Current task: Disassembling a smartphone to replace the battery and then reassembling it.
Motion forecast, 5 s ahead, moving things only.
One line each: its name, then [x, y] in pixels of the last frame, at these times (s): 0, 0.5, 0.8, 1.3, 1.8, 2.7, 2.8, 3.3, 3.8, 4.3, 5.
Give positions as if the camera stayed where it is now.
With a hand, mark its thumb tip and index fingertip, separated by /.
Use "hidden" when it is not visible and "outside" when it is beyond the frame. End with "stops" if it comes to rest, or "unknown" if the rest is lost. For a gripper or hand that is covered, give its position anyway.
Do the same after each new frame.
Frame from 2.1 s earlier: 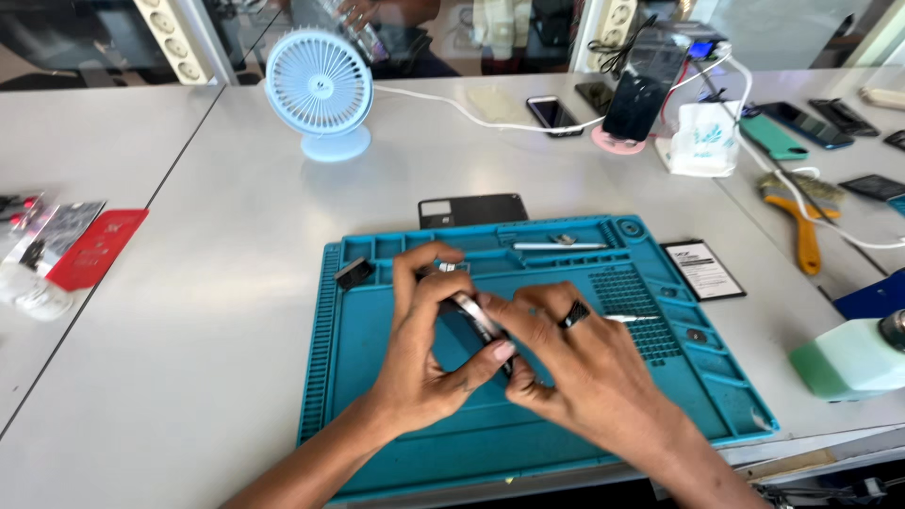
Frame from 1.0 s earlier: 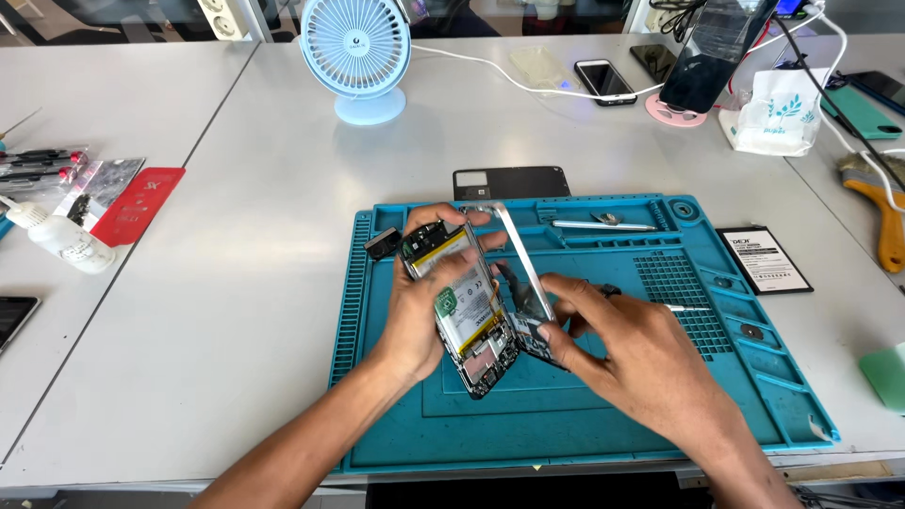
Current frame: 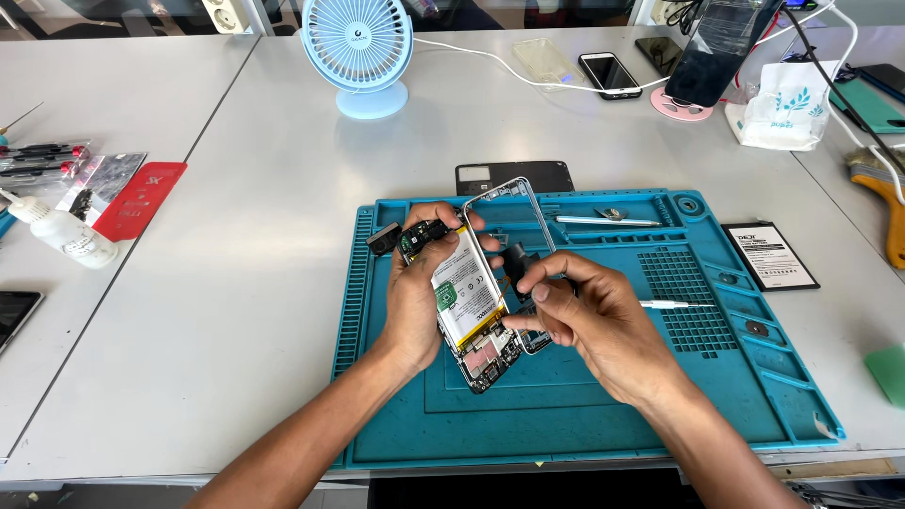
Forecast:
opened smartphone body: [462, 304] [462, 305] [463, 304] [464, 303] [467, 299] [541, 245] [536, 272] [502, 275] [528, 288] [494, 281] [490, 276]
silver phone midframe: [516, 257] [516, 255] [520, 255] [546, 249] [531, 160] stops
white battery with yellow edges: [461, 288] [461, 289] [464, 288] [465, 291] [466, 285] [540, 265] [541, 293] [504, 302] [524, 311] [503, 307] [497, 301]
left hand: [458, 238]/[455, 227] [460, 242]/[459, 228] [462, 240]/[461, 230] [463, 237]/[471, 211] [467, 253]/[472, 195] [508, 292]/[515, 233] [520, 299]/[528, 241] [505, 312]/[505, 261] [526, 322]/[538, 240] [482, 267]/[534, 238] [491, 265]/[524, 222]
right hand: [532, 289]/[519, 293] [525, 288]/[514, 295] [530, 278]/[520, 293] [581, 252]/[561, 234] [547, 135]/[534, 137] [582, 206]/[567, 187] [577, 224]/[559, 203] [557, 274]/[585, 263] [579, 285]/[604, 269] [528, 300]/[529, 246] [510, 307]/[518, 260]

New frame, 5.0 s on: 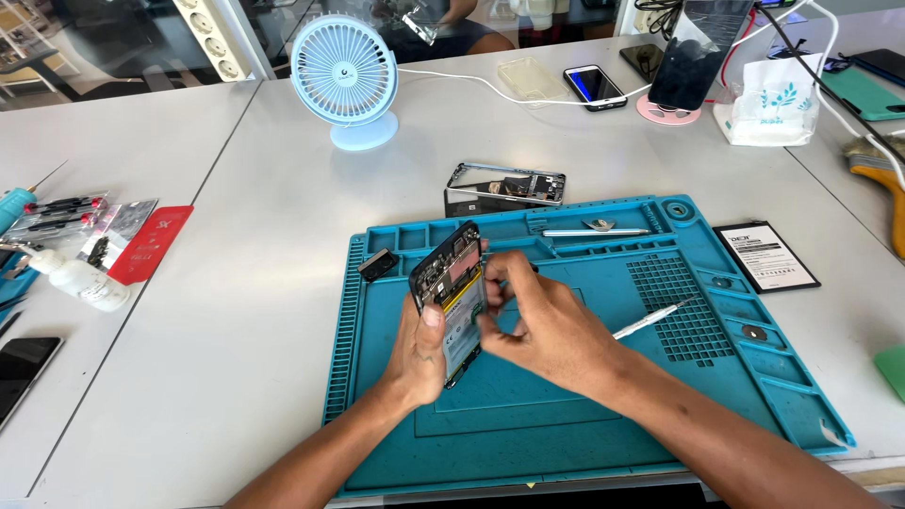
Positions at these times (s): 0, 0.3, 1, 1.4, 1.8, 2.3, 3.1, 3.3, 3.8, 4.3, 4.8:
opened smartphone body: [454, 300] [458, 304] [453, 291] [441, 315] [438, 286] [434, 290] [509, 277] [524, 337] [490, 360] [474, 315] [495, 332]
white battery with yellow edges: [462, 324] [467, 324] [464, 313] [447, 336] [451, 310] [451, 318] [532, 274] [535, 319] [501, 348] [482, 295] [500, 315]
left hand: [443, 291]/[485, 245] [477, 313]/[491, 249] [460, 291]/[474, 229] [447, 270]/[501, 285] [480, 287]/[460, 243] [489, 289]/[466, 258] [474, 296]/[493, 260] [439, 281]/[522, 262] [491, 324]/[530, 311] [472, 309]/[474, 229] [498, 338]/[501, 247]
right hand: [480, 328]/[485, 282] [487, 315]/[482, 282] [485, 306]/[477, 297] [500, 331]/[517, 356] [479, 319]/[495, 292] [479, 307]/[484, 314] [580, 217]/[567, 222] [532, 248]/[533, 250] [483, 299]/[481, 295] [517, 290]/[511, 307] [494, 321]/[511, 350]

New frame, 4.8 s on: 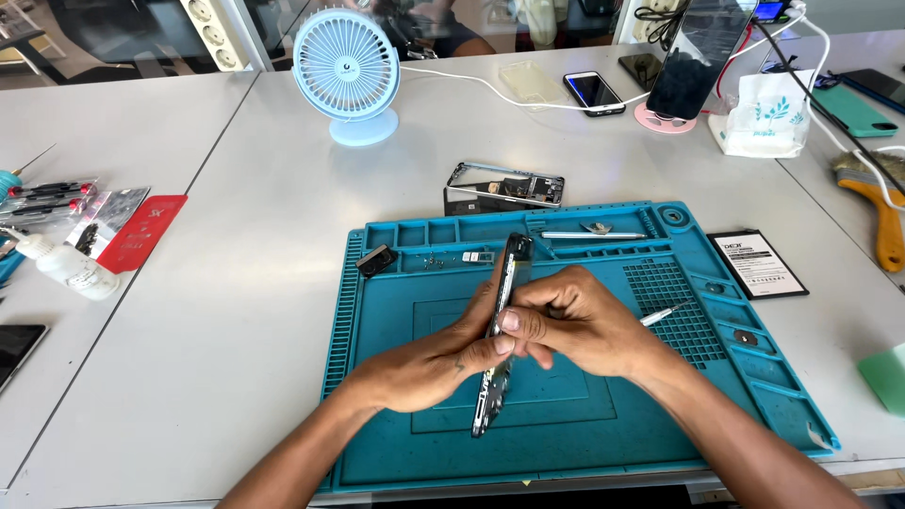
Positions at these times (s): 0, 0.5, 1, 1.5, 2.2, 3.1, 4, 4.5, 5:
opened smartphone body: [501, 334] [468, 336] [432, 325] [468, 344] [483, 303] [508, 345] [481, 267] [482, 263] [493, 276]
white battery with yellow edges: [505, 318] [470, 318] [489, 315] [507, 316] [603, 186] [620, 185] stops
black DEJI battery with white label: [756, 264] [756, 264] [756, 264] [756, 264] [756, 264] hidden [715, 180] [540, 268] [518, 272]
left hand: [507, 340]/[506, 250] [436, 261]/[515, 261] [360, 230]/[454, 233] [417, 240]/[469, 237] [457, 266]/[453, 232] [469, 403]/[494, 291] [460, 270]/[468, 251] [510, 324]/[471, 280] [531, 333]/[486, 293]
right hand: [500, 323]/[515, 352] [437, 369]/[465, 386] [519, 307]/[536, 348] [521, 234]/[514, 267] [599, 151]/[607, 146] [646, 207]/[659, 194] [705, 151]/[728, 141] [557, 250]/[555, 252] [520, 279]/[534, 288]

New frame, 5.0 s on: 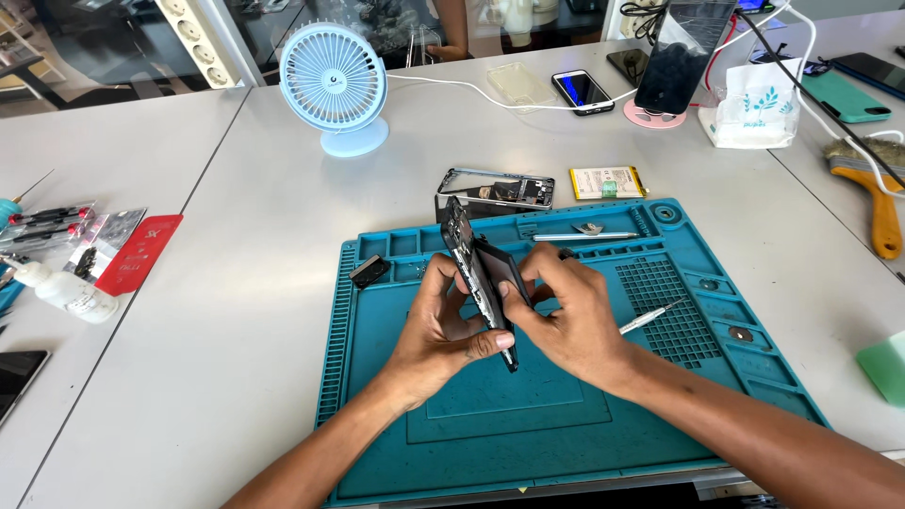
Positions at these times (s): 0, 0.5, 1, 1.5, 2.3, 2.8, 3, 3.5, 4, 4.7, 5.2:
opened smartphone body: [477, 283] [480, 289] [488, 287] [489, 287] [470, 284] [467, 285] [469, 286] [480, 294] [479, 294] [486, 300] [480, 292]
black DEJI battery with white label: [502, 277] [500, 301] [504, 305] [521, 304] [518, 309] [521, 318] [516, 320] [499, 321] [498, 321] [489, 331] [486, 333]
left hand: [516, 339]/[471, 299] [492, 326]/[466, 297] [490, 313]/[480, 285] [494, 322]/[479, 295] [473, 320]/[451, 233] [453, 278]/[471, 265] [457, 303]/[480, 274] [453, 339]/[495, 282] [444, 336]/[483, 284] [449, 320]/[491, 256] [450, 310]/[475, 240]
right hand: [505, 284]/[519, 293] [512, 318]/[491, 291] [491, 300]/[498, 267] [508, 297]/[496, 238] [513, 297]/[488, 256] [511, 308]/[487, 266] [500, 318]/[482, 269] [498, 308]/[485, 274] [505, 300]/[491, 270] [498, 315]/[493, 284] [499, 333]/[485, 330]

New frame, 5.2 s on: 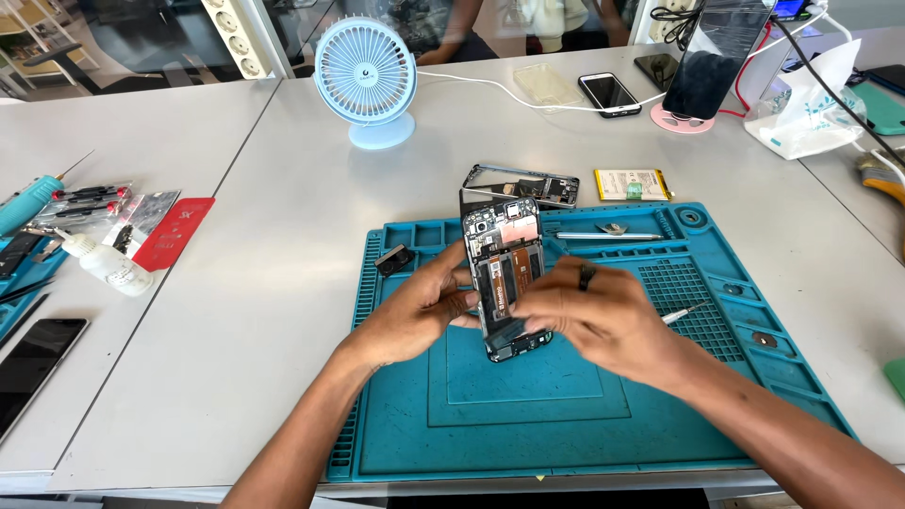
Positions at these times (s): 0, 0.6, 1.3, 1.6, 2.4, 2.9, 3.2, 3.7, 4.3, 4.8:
opened smartphone body: [508, 280] [519, 280] [522, 281] [521, 281] [500, 260] [506, 252] [502, 255] [530, 270] stops
black DEJI battery with white label: [520, 314] [522, 318] [528, 304] [526, 301] [505, 278] [511, 274] [504, 277] [523, 293] stops
left hand: [478, 296]/[506, 229] [486, 291]/[510, 238] [490, 289]/[509, 237] [494, 291]/[505, 235] [489, 280]/[474, 227] [516, 297]/[482, 216] [494, 262]/[485, 213] [515, 286]/[513, 242] stops
right hand: [526, 320]/[513, 316] [539, 283]/[516, 272] [539, 270]/[526, 248] [541, 267]/[555, 236] [526, 328]/[515, 246] [531, 315]/[525, 263] [525, 304]/[540, 244] [551, 263]/[569, 252] [564, 273]/[567, 253] [566, 275]/[564, 250]

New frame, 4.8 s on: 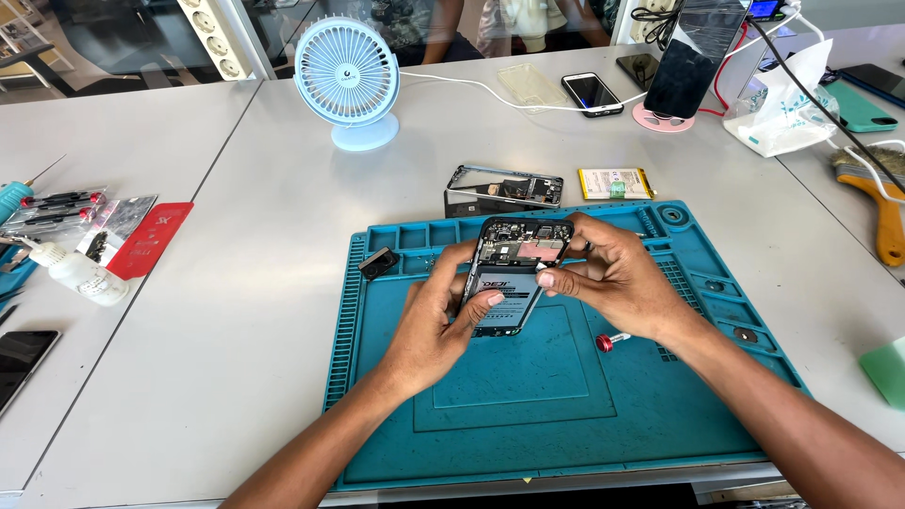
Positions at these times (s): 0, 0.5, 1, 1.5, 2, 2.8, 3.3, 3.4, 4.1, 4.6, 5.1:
opened smartphone body: [512, 276] [518, 279] [524, 280] [518, 280] [467, 274] [473, 299] [477, 316] stops
black DEJI battery with white label: [503, 300] [508, 302] [514, 303] [511, 306] [483, 292] hidden hidden hidden hidden hidden hidden
left hand: [493, 291]/[495, 248] [497, 293]/[501, 247] [502, 296]/[505, 250] [505, 298]/[508, 248] [457, 285]/[457, 252] [469, 275]/[462, 246] [475, 292]/[476, 254] [475, 293]/[477, 256] [475, 300]/[476, 266] [475, 302]/[474, 271] [478, 304]/[473, 274]
right hand: [544, 277]/[542, 253] [548, 278]/[538, 250] [555, 279]/[545, 252] [550, 278]/[535, 244] [481, 359]/[484, 249] [513, 295]/[470, 279] [520, 306]/[489, 313] [520, 308]/[489, 314] [518, 316]/[488, 316] stops

